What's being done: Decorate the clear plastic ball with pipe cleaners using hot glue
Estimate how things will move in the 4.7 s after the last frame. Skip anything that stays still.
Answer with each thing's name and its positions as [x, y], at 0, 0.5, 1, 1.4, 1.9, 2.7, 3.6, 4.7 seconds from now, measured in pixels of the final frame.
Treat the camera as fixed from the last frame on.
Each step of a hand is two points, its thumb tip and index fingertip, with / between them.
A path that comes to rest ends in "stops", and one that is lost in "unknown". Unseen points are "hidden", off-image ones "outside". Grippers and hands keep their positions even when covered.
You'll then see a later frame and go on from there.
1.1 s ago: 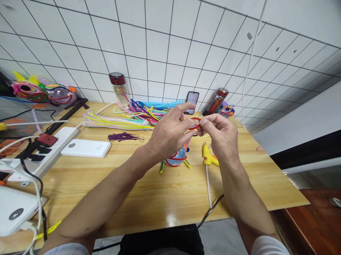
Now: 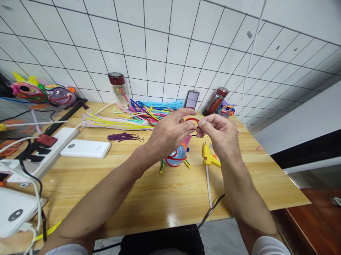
red pipe cleaner ring: [192, 122] [197, 122] [196, 123] [195, 123] [196, 122] [171, 153] [171, 153] [193, 150]
left hand: [192, 128]/[194, 131] [187, 125]/[191, 125] [186, 125]/[191, 126] [187, 125]/[189, 127] [189, 124]/[192, 122] unknown
right hand: [196, 121]/[199, 126] [201, 119]/[203, 123] [200, 119]/[203, 123] [199, 120]/[202, 124] [199, 119]/[202, 123] [174, 151]/[182, 155] [174, 151]/[183, 155] [198, 150]/[198, 151]

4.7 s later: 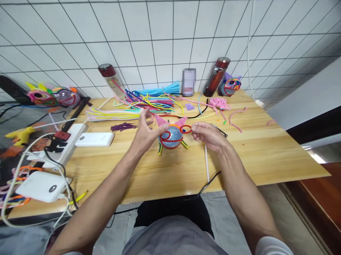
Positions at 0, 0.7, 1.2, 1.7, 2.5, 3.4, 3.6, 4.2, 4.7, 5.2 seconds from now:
red pipe cleaner ring: [185, 130] [179, 133] [176, 133] [176, 134] [176, 135] [175, 136] stops
left hand: [169, 124]/[151, 108] [172, 136]/[164, 128] [170, 136]/[161, 129] [172, 137]/[162, 128] [175, 142]/[160, 130] [174, 138]/[161, 127] [172, 138]/[160, 127] [171, 137]/[158, 119] [171, 137]/[155, 118] [172, 139]/[151, 117]
right hand: [189, 129]/[192, 130] [183, 132]/[187, 134] [179, 133]/[183, 134] [177, 134]/[182, 135] [177, 133]/[183, 136] [176, 134]/[182, 136] [176, 135]/[182, 134] [179, 132]/[183, 126] stops

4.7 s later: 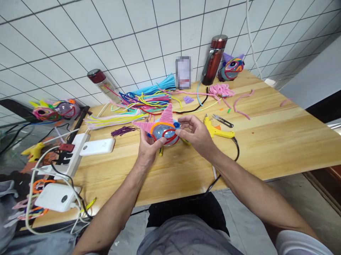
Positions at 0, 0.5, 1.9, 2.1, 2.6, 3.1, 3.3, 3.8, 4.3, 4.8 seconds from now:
left hand: [167, 137]/[150, 118] [168, 138]/[146, 118] [170, 138]/[154, 127] [170, 138]/[154, 130] [169, 137]/[153, 129] [169, 137]/[153, 127] [168, 137]/[153, 125] [168, 137]/[152, 122] [168, 138]/[152, 122] [166, 137]/[155, 125]

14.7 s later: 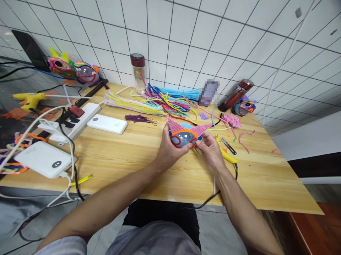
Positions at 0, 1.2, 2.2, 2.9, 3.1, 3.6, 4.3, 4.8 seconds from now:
left hand: [192, 145]/[172, 121] [190, 141]/[178, 127] [191, 142]/[177, 126] [193, 144]/[170, 117] [194, 144]/[171, 117] [189, 141]/[172, 121] [187, 138]/[178, 126] [187, 138]/[180, 127]
right hand: [195, 140]/[198, 134] [199, 141]/[201, 132] [199, 141]/[200, 133] [194, 141]/[197, 134] [194, 141]/[197, 134] [196, 140]/[198, 133] [199, 142]/[199, 132] [202, 143]/[201, 132]

